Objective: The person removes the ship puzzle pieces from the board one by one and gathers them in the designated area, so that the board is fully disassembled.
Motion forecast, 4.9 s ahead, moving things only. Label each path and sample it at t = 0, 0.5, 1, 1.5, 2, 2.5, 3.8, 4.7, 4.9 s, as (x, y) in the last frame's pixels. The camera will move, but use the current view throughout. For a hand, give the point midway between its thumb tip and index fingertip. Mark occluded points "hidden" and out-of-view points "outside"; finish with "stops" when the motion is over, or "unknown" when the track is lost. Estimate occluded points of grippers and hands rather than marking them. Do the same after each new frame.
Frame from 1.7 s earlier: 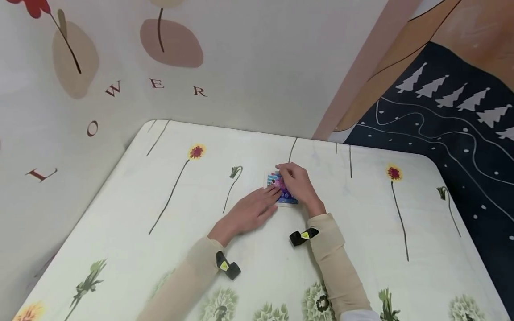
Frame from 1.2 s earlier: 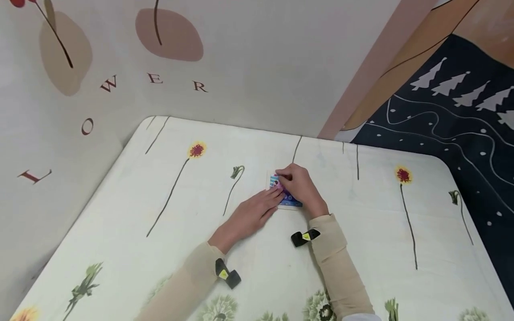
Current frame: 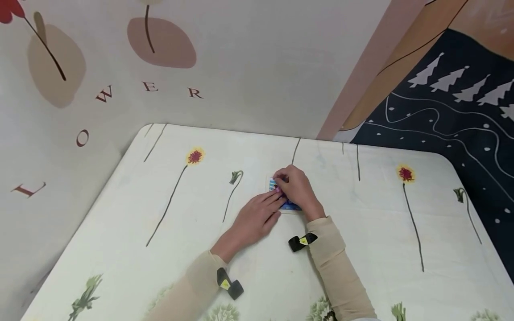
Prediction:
light blue striped corner puzzle piece: (273, 184) (273, 184) (273, 184) (272, 183) (273, 183) (273, 182) (275, 181) (295, 184) (307, 189)
right hand: (268, 180) (268, 180) (268, 179) (269, 179) (269, 178) (268, 177) (270, 179) (291, 177) (305, 183)

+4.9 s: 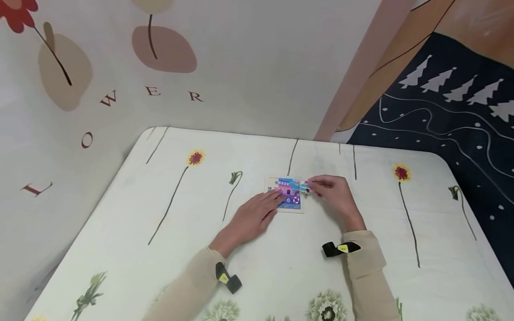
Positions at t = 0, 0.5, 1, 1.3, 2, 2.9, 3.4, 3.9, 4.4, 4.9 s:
light blue striped corner puzzle piece: (304, 188) (316, 190) stops
right hand: (302, 182) (313, 186) (315, 186) (315, 187) (314, 186) (313, 183) (281, 178) (272, 180) stops

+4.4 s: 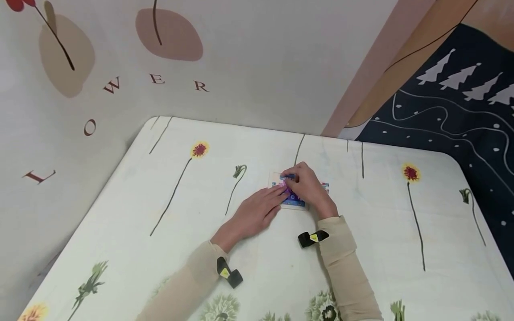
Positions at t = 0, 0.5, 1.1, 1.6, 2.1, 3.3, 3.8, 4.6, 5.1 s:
blue puzzle piece with cabin windows: (288, 177) (287, 177) (287, 176) (287, 176) (288, 176) (337, 188) (346, 191) stops
right hand: (277, 179) (278, 176) (282, 174) (283, 174) (284, 173) (335, 185) (345, 189) (344, 189) (345, 184)

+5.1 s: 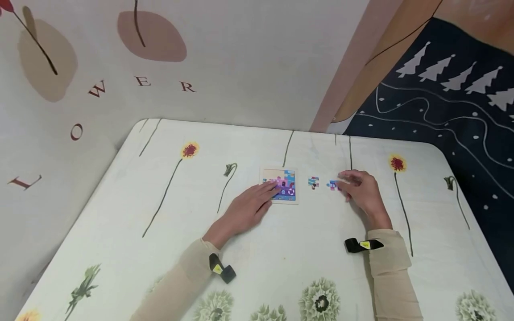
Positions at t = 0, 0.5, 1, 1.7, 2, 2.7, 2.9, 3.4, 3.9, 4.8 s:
sky blue corner puzzle piece: (290, 176) (290, 176) (290, 176) (289, 176) (289, 175) (287, 174) (287, 174) (311, 173) (353, 184) (358, 188)
right hand: (333, 178) (301, 169) (274, 172) (279, 179) (278, 179) (282, 172) (282, 171) (308, 170) (353, 180) (355, 185)

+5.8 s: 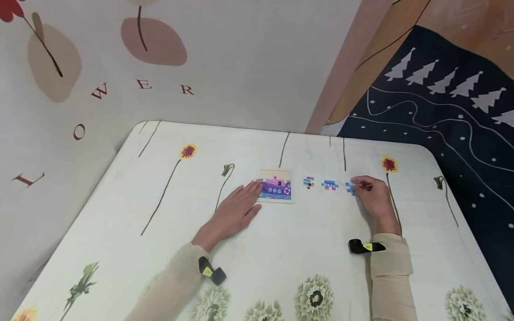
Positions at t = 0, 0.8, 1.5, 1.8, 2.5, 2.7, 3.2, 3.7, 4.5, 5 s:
purple ship bow puzzle piece: (264, 183) (264, 183) (264, 184) (264, 182) (264, 181) (264, 181) (264, 181) (265, 180) (306, 196) (308, 195)
right hand: (347, 184) (291, 169) (255, 182) (255, 182) (256, 179) (257, 179) (257, 179) (260, 176) (302, 192) (304, 193)

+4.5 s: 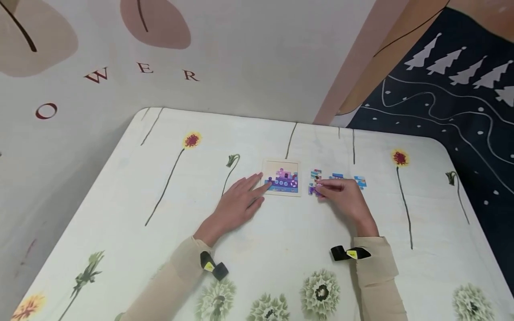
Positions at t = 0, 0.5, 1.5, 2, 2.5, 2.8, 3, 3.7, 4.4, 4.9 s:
pink ship cabin puzzle piece: (283, 175) (283, 175) (283, 175) (283, 175) (281, 175) (281, 175) (282, 174) (282, 173) (289, 171) (315, 178)
right hand: (310, 186) (312, 187) (311, 185) (289, 175) (274, 169) (273, 173) (272, 174) (272, 172) (283, 169) (309, 177)

